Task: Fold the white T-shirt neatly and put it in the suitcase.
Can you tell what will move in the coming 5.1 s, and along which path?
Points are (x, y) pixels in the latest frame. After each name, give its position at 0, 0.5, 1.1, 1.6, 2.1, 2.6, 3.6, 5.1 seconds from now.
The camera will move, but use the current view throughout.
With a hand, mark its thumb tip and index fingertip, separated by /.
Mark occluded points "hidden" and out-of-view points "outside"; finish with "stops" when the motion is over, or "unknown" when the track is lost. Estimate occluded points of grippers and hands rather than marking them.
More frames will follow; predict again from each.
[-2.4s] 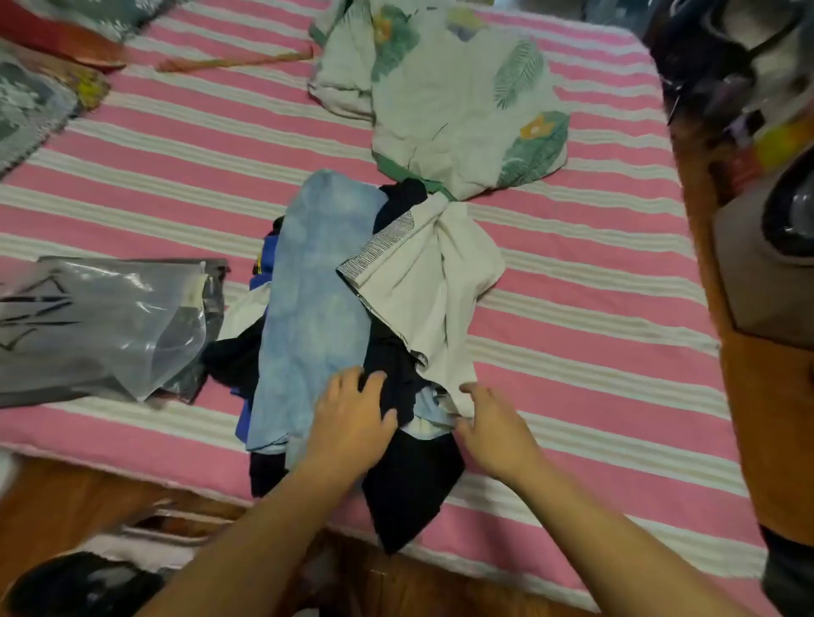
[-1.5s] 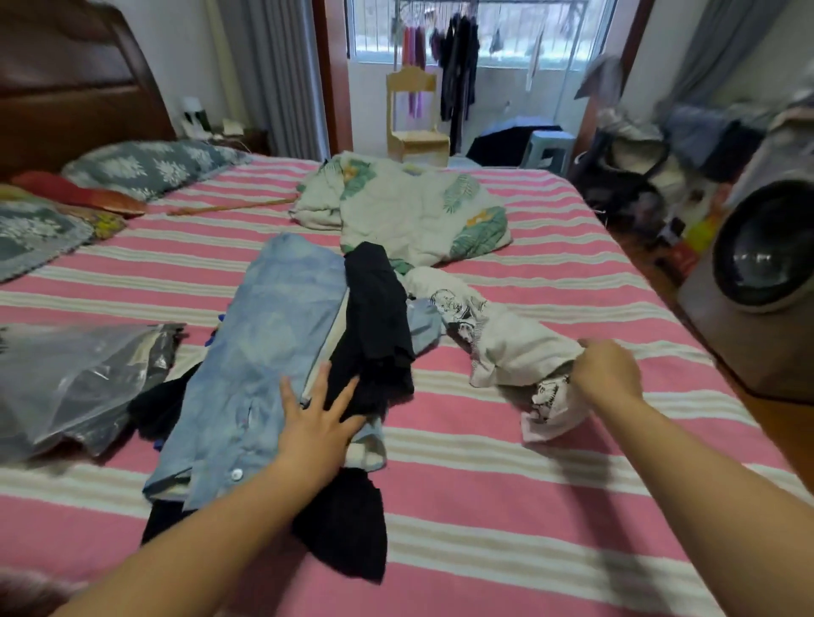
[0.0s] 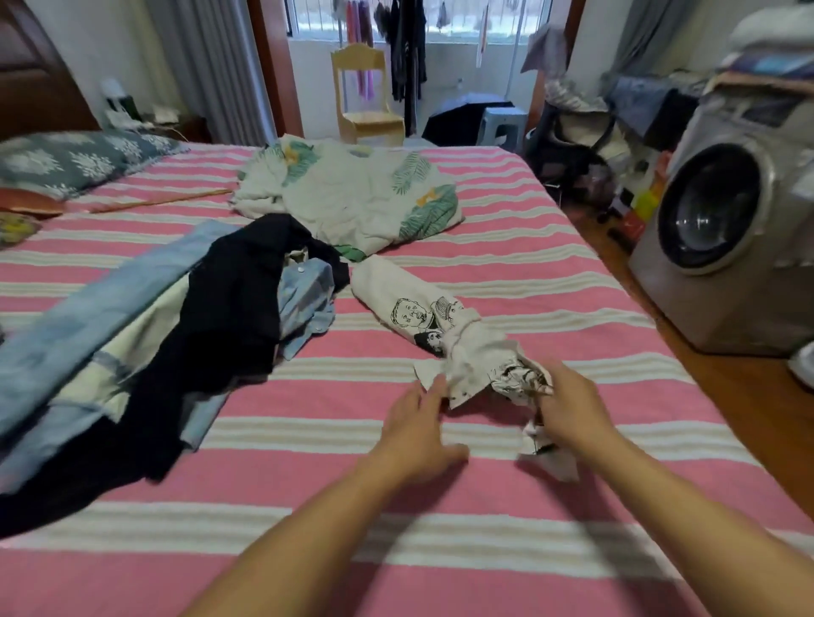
white printed T-shirt: (458, 341) (454, 460) (418, 408) outside (459, 408) (502, 450) (476, 439) (459, 423)
left hand: (465, 450)/(438, 373) (246, 342)/(259, 337) (171, 199)/(151, 209) outside (239, 524)/(274, 503) (292, 529)/(347, 543) (271, 517)/(248, 511) (204, 540)/(198, 554)
right hand: (543, 407)/(515, 370) (628, 346)/(579, 291) (592, 251)/(595, 258) outside (683, 523)/(681, 511) outside/(438, 469) (784, 431)/(758, 416) (776, 512)/(776, 530)

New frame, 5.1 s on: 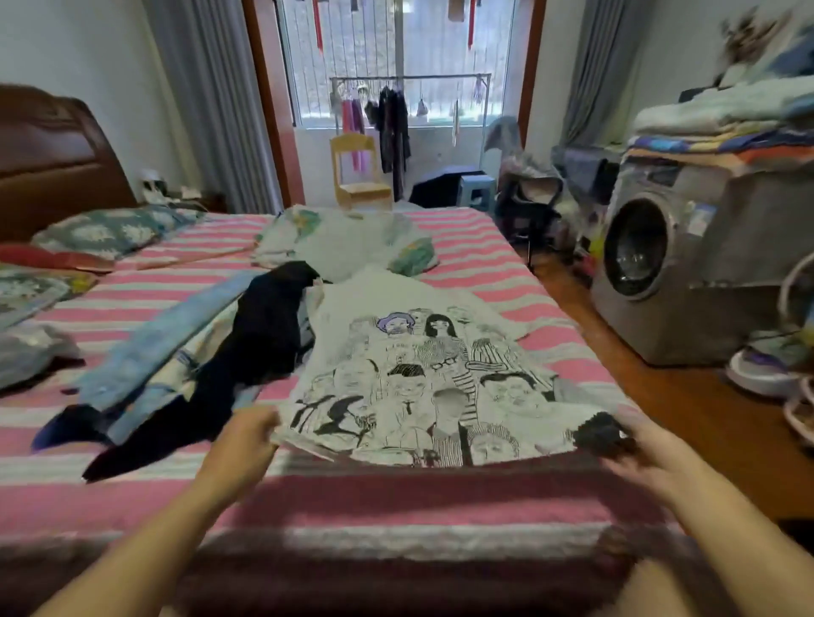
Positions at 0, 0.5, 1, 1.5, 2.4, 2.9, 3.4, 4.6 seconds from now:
white printed T-shirt: (420, 369) (428, 413) (435, 425) (440, 396) (449, 408) (447, 443) stops
left hand: (272, 444)/(274, 440) (254, 513)/(256, 502) (322, 471)/(327, 472) (418, 329)/(417, 326) (395, 312)/(391, 307) (415, 304)/(413, 290) (343, 453)/(329, 435) (416, 373)/(407, 369)
right hand: (597, 404)/(601, 418) (616, 488)/(614, 480) (592, 432)/(592, 441) (490, 320)/(503, 329) (499, 306)/(506, 299) (487, 304)/(490, 292) (569, 423)/(590, 403) (572, 360)/(575, 362)

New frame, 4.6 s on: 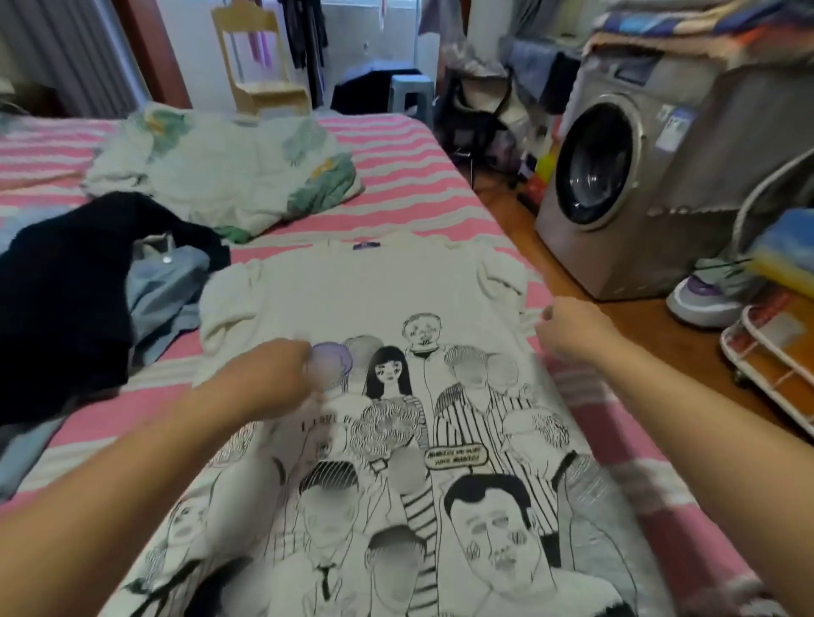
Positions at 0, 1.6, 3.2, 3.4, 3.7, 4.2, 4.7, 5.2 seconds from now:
white printed T-shirt: (388, 426) (388, 426) (341, 423) (342, 416) (337, 398) (334, 387) stops
left hand: (319, 368)/(306, 359) (362, 243)/(399, 267) unknown
right hand: (547, 330)/(548, 330) (439, 204)/(435, 209) (304, 599)/(306, 525) (443, 517)/(447, 530) (443, 596)/(453, 613) outside outside outside

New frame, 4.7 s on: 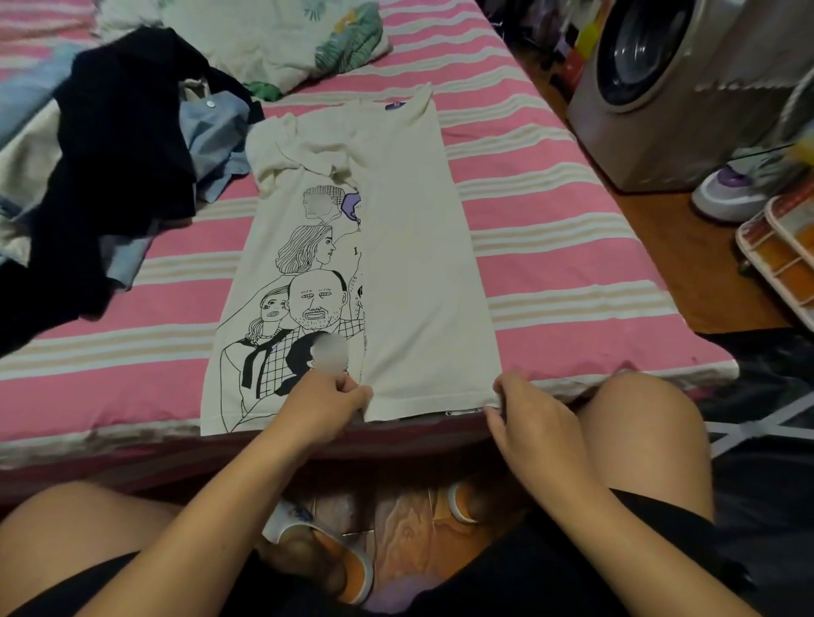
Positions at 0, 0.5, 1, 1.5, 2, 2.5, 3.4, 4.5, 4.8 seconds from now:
white printed T-shirt: (356, 261) (359, 262) (359, 263) (360, 264) (371, 250) (370, 228) (372, 208) (374, 212) (367, 230)
left hand: (366, 392)/(352, 413) (368, 392)/(363, 411) (367, 391)/(355, 412) (364, 404)/(350, 422) (318, 140)/(289, 143) (297, 116)/(287, 129) (371, 70)/(372, 77) (358, 116)/(347, 96) (276, 159)/(260, 151)
right hand: (486, 408)/(498, 396) (487, 410)/(496, 401) (522, 408)/(518, 410) (520, 437)/(515, 434) (440, 114)/(421, 112) (397, 111)/(401, 108) (419, 141)/(414, 155) (416, 132)/(417, 120) (368, 162)/(383, 142)

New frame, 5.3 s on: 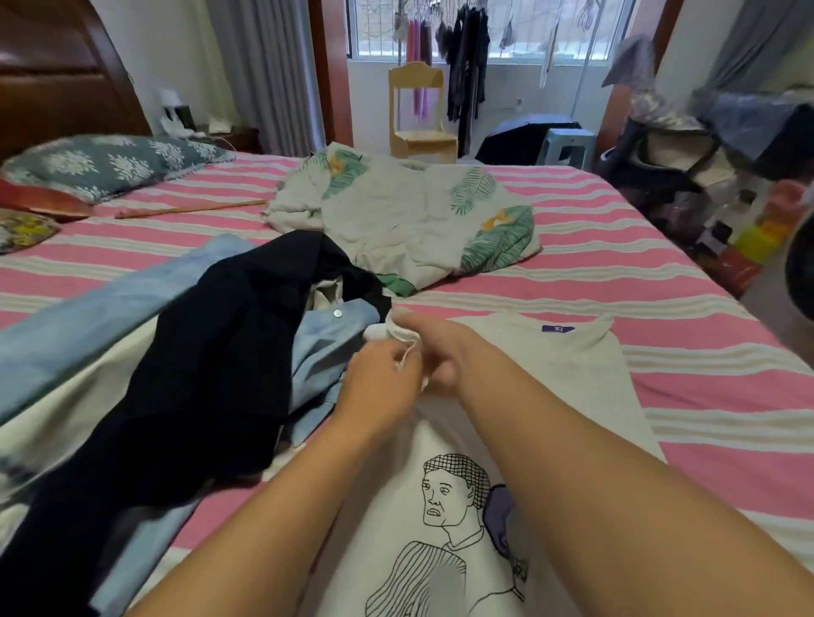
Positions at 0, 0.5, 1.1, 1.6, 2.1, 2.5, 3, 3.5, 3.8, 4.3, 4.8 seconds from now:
white printed T-shirt: (509, 490) (504, 507) (559, 515) outside outside outside outside outside outside outside (587, 566)
left hand: (421, 349)/(416, 370) (385, 442)/(407, 384) (524, 349)/(498, 390) outside outside outside outside outside outside outside (581, 457)/(547, 436)
right hand: (388, 323)/(382, 348) (505, 350)/(490, 373) (528, 301)/(511, 283) (689, 448)/(668, 423) (724, 477)/(731, 469) (703, 438)/(682, 430) (777, 500)/(757, 469) outside/(794, 566) outside outside (684, 401)/(687, 413)

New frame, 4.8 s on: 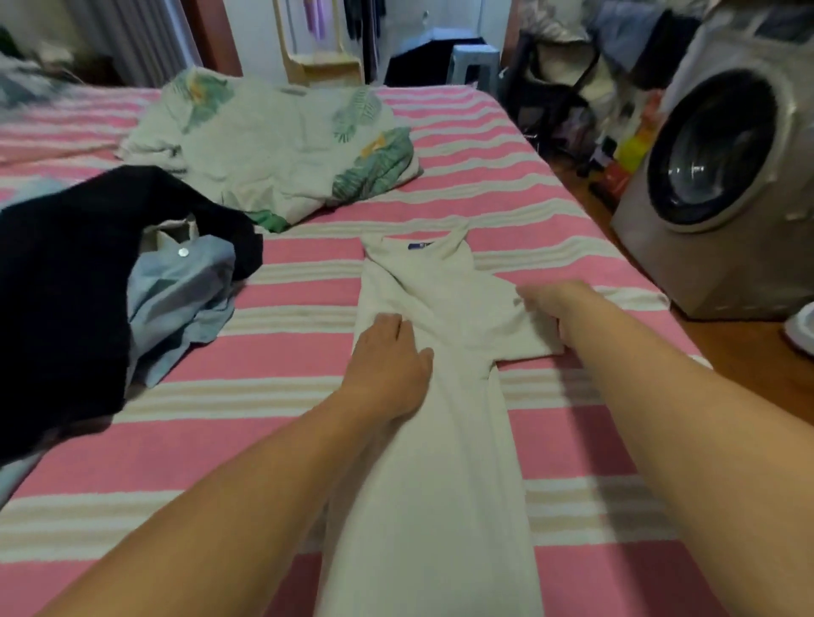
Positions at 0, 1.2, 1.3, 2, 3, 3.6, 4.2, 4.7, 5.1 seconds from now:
white printed T-shirt: (435, 433) (432, 394) (428, 392) (427, 391) (429, 396) (436, 499) stops
left hand: (423, 347)/(402, 336) (439, 251)/(448, 267) (388, 238)/(415, 269) (381, 287)/(385, 294) (351, 267)/(350, 260) (359, 360)/(341, 361) (415, 353)/(413, 314) outside outside
right hand: (510, 288)/(518, 299) (525, 282)/(519, 270) (463, 261)/(468, 230) (441, 274)/(443, 266) (464, 274)/(460, 246) (492, 358)/(501, 324) (435, 344)/(437, 310) outside outside

